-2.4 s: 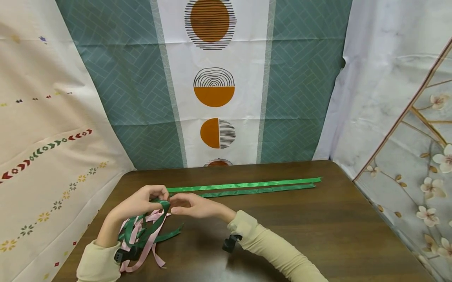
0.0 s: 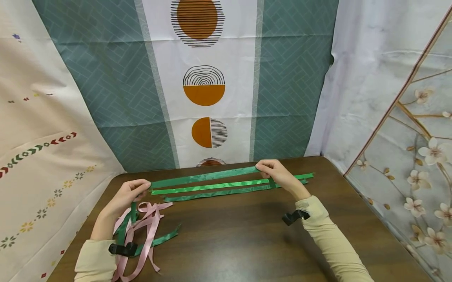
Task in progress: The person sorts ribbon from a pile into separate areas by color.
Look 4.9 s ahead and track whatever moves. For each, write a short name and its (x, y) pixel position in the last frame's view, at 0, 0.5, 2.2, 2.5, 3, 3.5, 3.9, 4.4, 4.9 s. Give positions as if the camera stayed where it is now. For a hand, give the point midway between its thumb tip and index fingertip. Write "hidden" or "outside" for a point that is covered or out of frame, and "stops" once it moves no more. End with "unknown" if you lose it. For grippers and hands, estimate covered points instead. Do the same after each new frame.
dark green satin ribbon: (205, 177) (224, 182) (239, 196) (239, 198) (238, 198) (235, 198) (233, 199) stops
left hand: (146, 188) (160, 191) (166, 207) (165, 208) (163, 208) (160, 209) (157, 210) (155, 203) (148, 196)
right hand: (256, 170) (275, 172) (306, 185) (307, 187) (307, 189) (308, 189) (311, 189) (311, 185) (304, 167)

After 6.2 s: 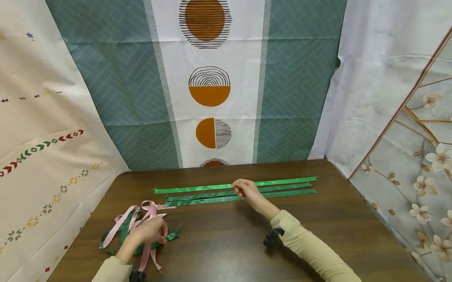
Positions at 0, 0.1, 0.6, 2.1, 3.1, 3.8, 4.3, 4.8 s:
dark green satin ribbon: (125, 228) (125, 228) (126, 225) (147, 219) (187, 181) (208, 180) (224, 183) (227, 184)
left hand: (162, 242) (162, 242) (164, 238) (133, 228) (142, 199) (136, 202) (142, 198) (140, 189)
right hand: (231, 185) (222, 192) (191, 218) (207, 186) (253, 155) (288, 155) (300, 166) (303, 169)

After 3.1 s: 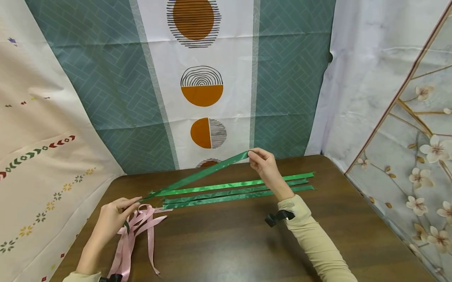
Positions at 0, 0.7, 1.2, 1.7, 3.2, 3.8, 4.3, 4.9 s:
dark green satin ribbon: (180, 184) (201, 182) (218, 185) (221, 186) (212, 191) (214, 197) (223, 207) (225, 188)
left hand: (137, 203) (130, 206) (137, 203) (133, 194) (129, 203) (135, 212) (148, 244) (134, 218)
right hand: (247, 154) (283, 153) (296, 163) (299, 166) (294, 161) (291, 161) (294, 160) (311, 154)

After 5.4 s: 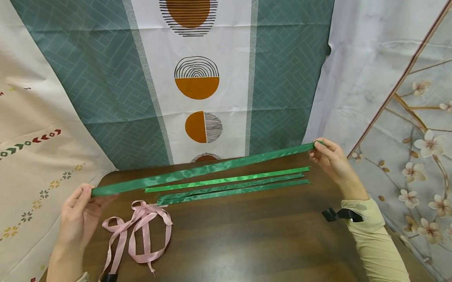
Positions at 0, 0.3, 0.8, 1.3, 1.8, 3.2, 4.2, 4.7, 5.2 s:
dark green satin ribbon: (206, 170) (218, 168) (228, 181) (230, 195) (232, 200) stops
pink satin ribbon: (145, 258) (145, 258) (145, 258) (145, 258) (145, 258) (145, 258) (145, 258) (143, 279) (80, 268)
left hand: (91, 194) (111, 187) (143, 194) (148, 210) (152, 212) (152, 214) (154, 231) (156, 250) (82, 237)
right hand: (313, 146) (318, 149) (308, 166) (300, 182) (302, 190) (304, 192) (271, 183) (264, 188) (262, 189)

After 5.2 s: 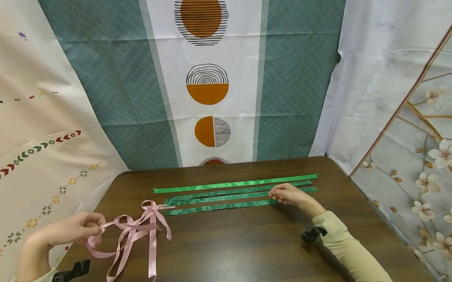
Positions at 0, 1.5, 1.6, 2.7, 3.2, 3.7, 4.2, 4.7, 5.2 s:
pink satin ribbon: (95, 251) (158, 229) (166, 230) (181, 219) (212, 201) (222, 200) (232, 201) (238, 209) (240, 210)
left hand: (95, 230) (189, 206) (193, 205) (198, 213) (181, 214) (163, 217) (166, 215) (167, 219) (169, 220)
right hand: (269, 194) (217, 208) (211, 209) (227, 207) (257, 193) (278, 191) (292, 193) (299, 200) (302, 205)

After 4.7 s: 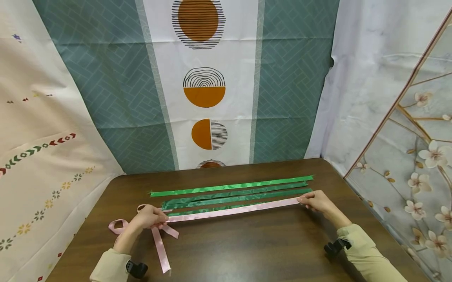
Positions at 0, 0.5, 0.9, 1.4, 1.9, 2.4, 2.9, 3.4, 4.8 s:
pink satin ribbon: (115, 229) (115, 229) (115, 229) (115, 229) (115, 229) (112, 224) (126, 222) (125, 235) (153, 232)
left hand: (163, 222) (166, 223) (166, 225) (161, 228) (144, 227) (148, 224) (135, 215) (125, 205) (201, 191)
right hand: (296, 201) (299, 206) (301, 209) (304, 210) (303, 205) (302, 201) (303, 200) (300, 200) (210, 199)

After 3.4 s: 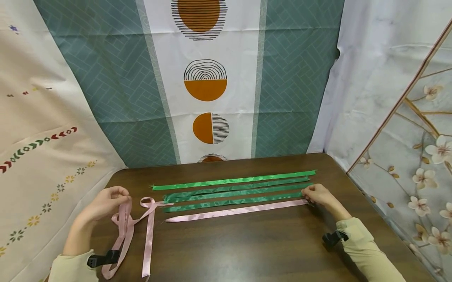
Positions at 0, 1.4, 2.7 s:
pink satin ribbon: (121, 235) (145, 232) (171, 219)
left hand: (127, 199) (201, 187) (197, 191)
right hand: (301, 195) (210, 194) (254, 167)

